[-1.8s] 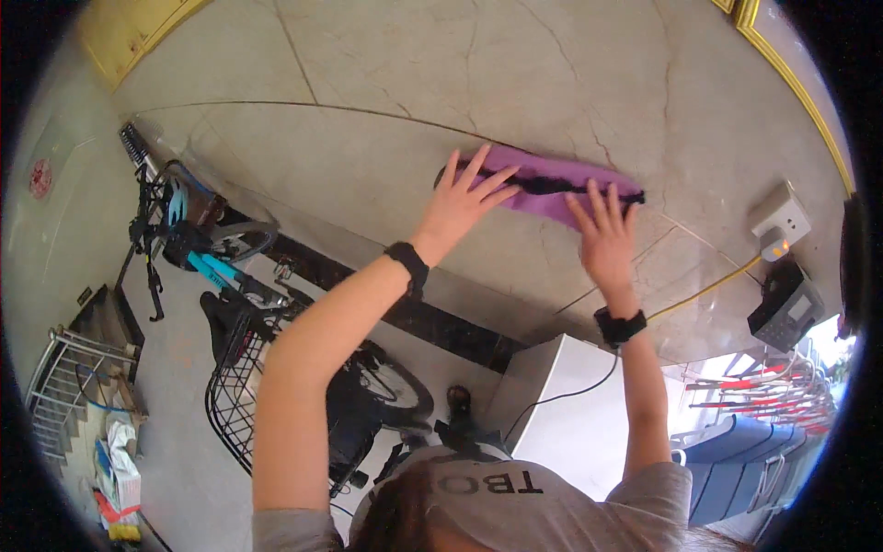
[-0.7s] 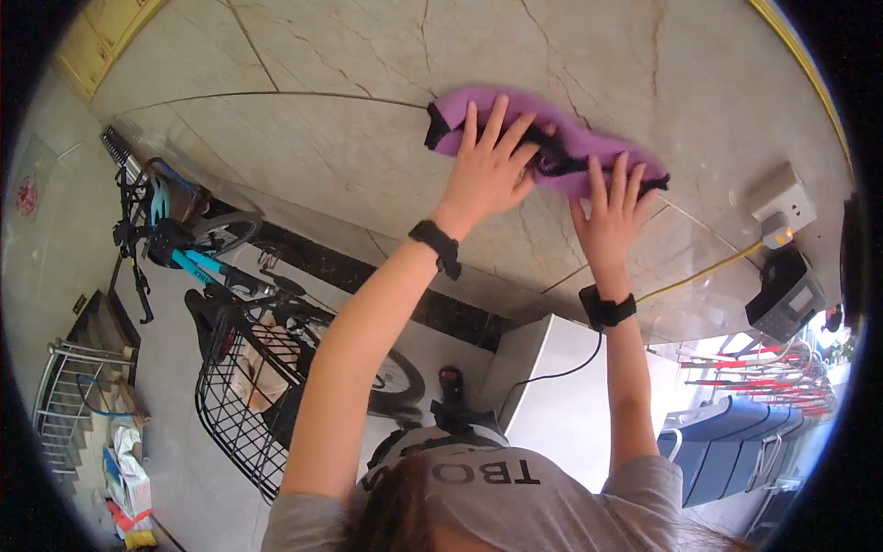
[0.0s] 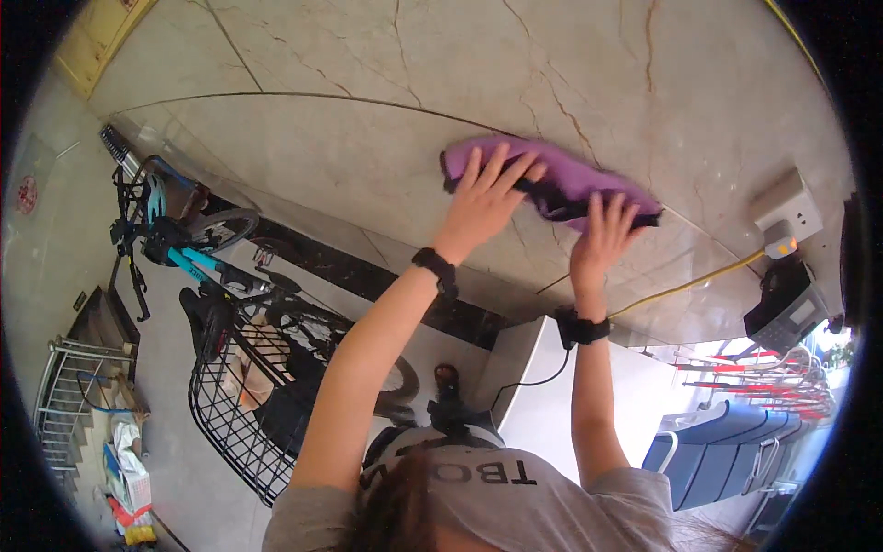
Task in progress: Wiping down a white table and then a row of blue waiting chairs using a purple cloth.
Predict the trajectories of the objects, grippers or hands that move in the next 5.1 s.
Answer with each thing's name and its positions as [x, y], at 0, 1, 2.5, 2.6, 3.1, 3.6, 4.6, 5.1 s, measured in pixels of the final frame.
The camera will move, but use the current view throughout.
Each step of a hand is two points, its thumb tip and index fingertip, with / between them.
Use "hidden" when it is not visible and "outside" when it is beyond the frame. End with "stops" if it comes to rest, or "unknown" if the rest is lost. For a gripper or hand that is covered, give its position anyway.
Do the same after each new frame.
purple cloth with black trim: [552, 182] [540, 197] [416, 165] [424, 179] [580, 10] [489, 85] [594, 79] [507, 221]
left hand: [513, 197]/[518, 184] [508, 206]/[525, 188] [407, 196]/[402, 181] [415, 209]/[408, 192] [553, 41]/outside [469, 120]/[459, 92] [595, 130]/[606, 95] [501, 246]/[517, 218]
right hand: [595, 223]/[597, 192] [577, 238]/[585, 213] [440, 187]/[421, 159] [444, 199]/[425, 173] [654, 66]/outside [530, 110]/[501, 57] [656, 152]/[642, 102] [551, 265]/[532, 237]

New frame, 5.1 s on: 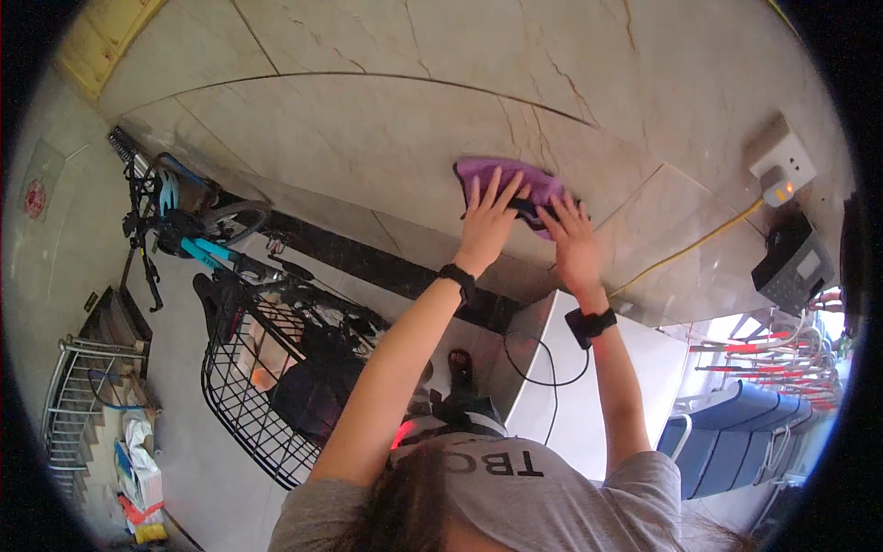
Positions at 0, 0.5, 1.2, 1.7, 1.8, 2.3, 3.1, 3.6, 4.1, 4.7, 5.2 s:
purple cloth with black trim: [519, 193] [566, 370] [522, 463] [544, 461] [539, 435] [519, 436] [557, 429] [559, 408] [533, 424] [542, 404] [553, 387]
left hand: [514, 217]/[528, 190] [544, 350]/[565, 333] [503, 459]/[516, 454] [506, 467]/[523, 468] [507, 456]/[527, 452] [487, 451]/[500, 448] [521, 461]/[538, 443] [543, 429]/[553, 406] [518, 454]/[525, 425] [529, 425]/[542, 385] [540, 407]/[550, 369]
right hand: [563, 235]/[543, 207] [572, 402]/[581, 371] [544, 486]/[551, 474] [567, 480]/[574, 478] [565, 468]/[569, 466] [547, 464]/[549, 459] [558, 469]/[571, 450] [549, 446]/[561, 421] [531, 465]/[537, 439] [529, 432]/[535, 404] [537, 418]/[555, 385]

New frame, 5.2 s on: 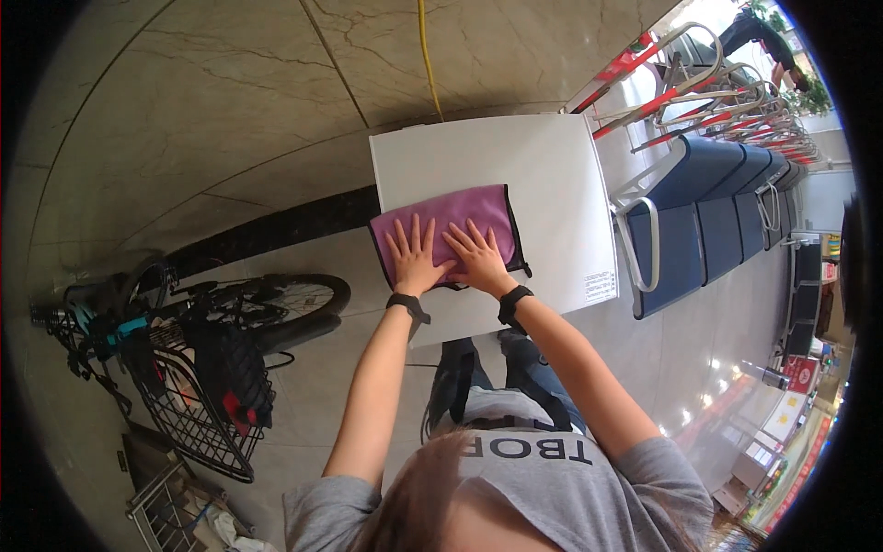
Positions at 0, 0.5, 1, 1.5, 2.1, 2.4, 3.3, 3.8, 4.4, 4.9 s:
purple cloth with black trim: [447, 237] [480, 282] [542, 271] [561, 258] [561, 266] [542, 295] [482, 321] [516, 258] [456, 277] [445, 191]
left hand: [451, 265]/[431, 220] [488, 312]/[461, 278] [550, 304]/[526, 267] [574, 278]/[560, 244] [568, 287]/[558, 257] [530, 320]/[528, 288] [477, 351]/[474, 317] [511, 281]/[510, 248] [456, 301]/[444, 267] [446, 205]/[436, 175]
right hand: [453, 279]/[444, 234] [490, 324]/[479, 288] [563, 304]/[550, 273] [586, 280]/[577, 247] [583, 286]/[575, 263] [572, 307]/[559, 286] [522, 327]/[499, 318] [537, 263]/[533, 237] [481, 275]/[465, 254] [477, 194]/[465, 170]

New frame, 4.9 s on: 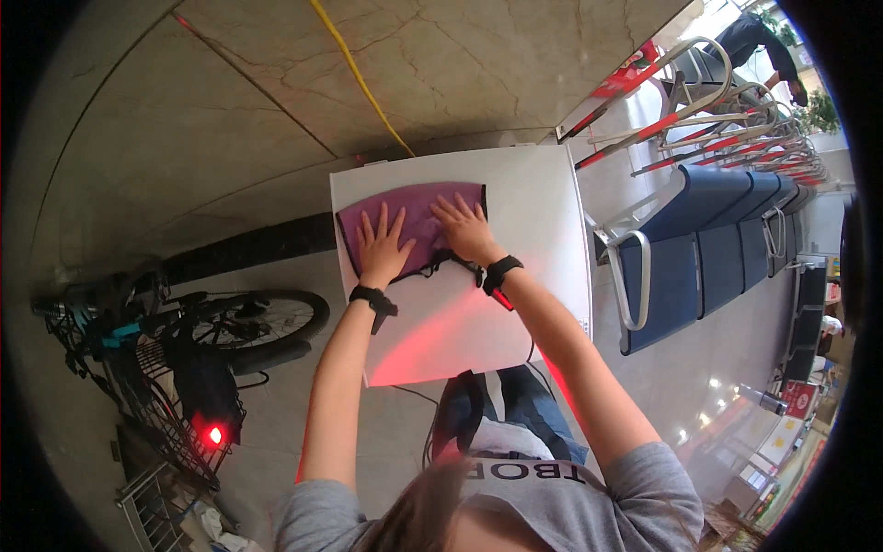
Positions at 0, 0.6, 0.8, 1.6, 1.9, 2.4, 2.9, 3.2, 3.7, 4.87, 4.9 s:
purple cloth with black trim: [413, 228] [495, 172] [509, 173] [413, 190] [397, 268] [457, 324] [518, 305] [525, 316] [519, 317] [645, 329] [651, 327]
left hand: [413, 242]/[403, 210] [496, 177]/[495, 151] [518, 182]/[520, 156] [417, 196]/[414, 168] [393, 270]/[383, 242] [469, 332]/[456, 305] [543, 314]/[534, 290] [560, 323]/[556, 302] [560, 330]/[560, 309] [657, 347]/[663, 331] [663, 346]/[671, 330]
right hand: [446, 231]/[434, 205] [529, 177]/[534, 146] [545, 180]/[557, 151] [430, 215]/[438, 182] [416, 284]/[409, 251] [495, 340]/[484, 315] [564, 321]/[552, 301] [576, 334]/[566, 315] [578, 343]/[573, 332] [679, 344]/[680, 328] [683, 342]/[685, 325]

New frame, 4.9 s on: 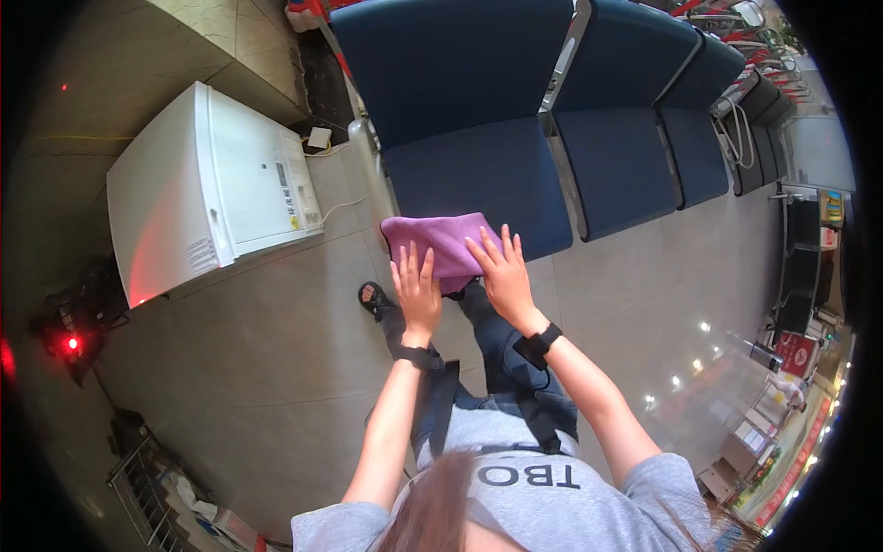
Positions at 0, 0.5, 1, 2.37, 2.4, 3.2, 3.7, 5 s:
purple cloth with black trim: [443, 250] [484, 224] [489, 232] [498, 160] [503, 158] [490, 233] [460, 181] [516, 196]
left hand: [430, 276]/[422, 249] [437, 325]/[433, 313] [453, 249]/[452, 232] [487, 199]/[484, 170] [493, 198]/[492, 169] [483, 279]/[473, 257] [457, 215]/[440, 192] [515, 238]/[511, 202]
right hand: [480, 272]/[464, 242] [523, 295]/[528, 271] [507, 257]/[506, 232] [516, 164]/[503, 145] [522, 163]/[510, 143] [513, 240]/[500, 224] [477, 208]/[462, 186] [536, 218]/[523, 187]

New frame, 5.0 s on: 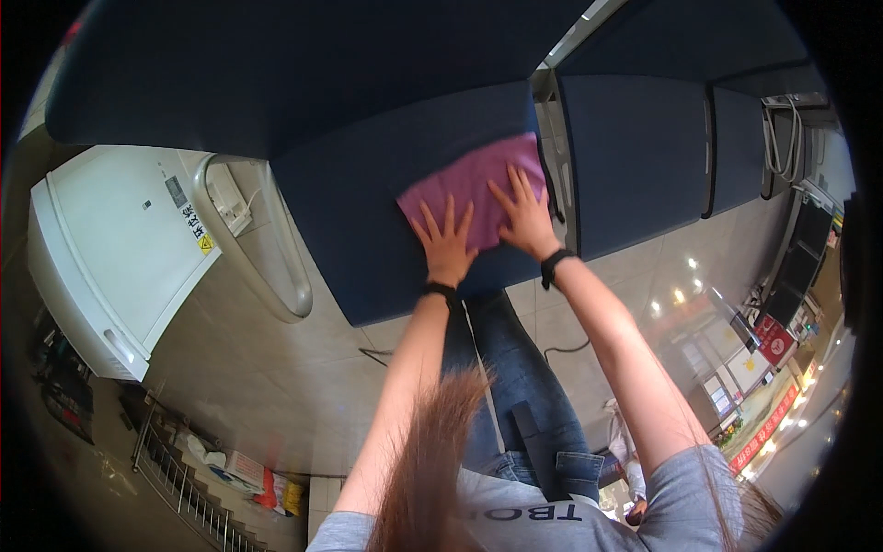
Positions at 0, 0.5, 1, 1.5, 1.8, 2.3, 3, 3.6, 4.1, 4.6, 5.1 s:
purple cloth with black trim: [476, 193] [416, 277] [407, 266] [466, 180] [419, 142] [129, 31] outside [423, 94] outside outside [140, 60]
left hand: [471, 251]/[467, 204] [420, 317]/[404, 293] [409, 307]/[396, 281] [446, 202]/[450, 185] [360, 206]/[369, 176] [173, 39]/outside outside [389, 128]/[411, 90] outside unknown
right hand: [502, 228]/[487, 184] [441, 289]/[417, 277] [441, 277]/[416, 260] [509, 196]/[497, 176] [468, 157]/[448, 136] unknown

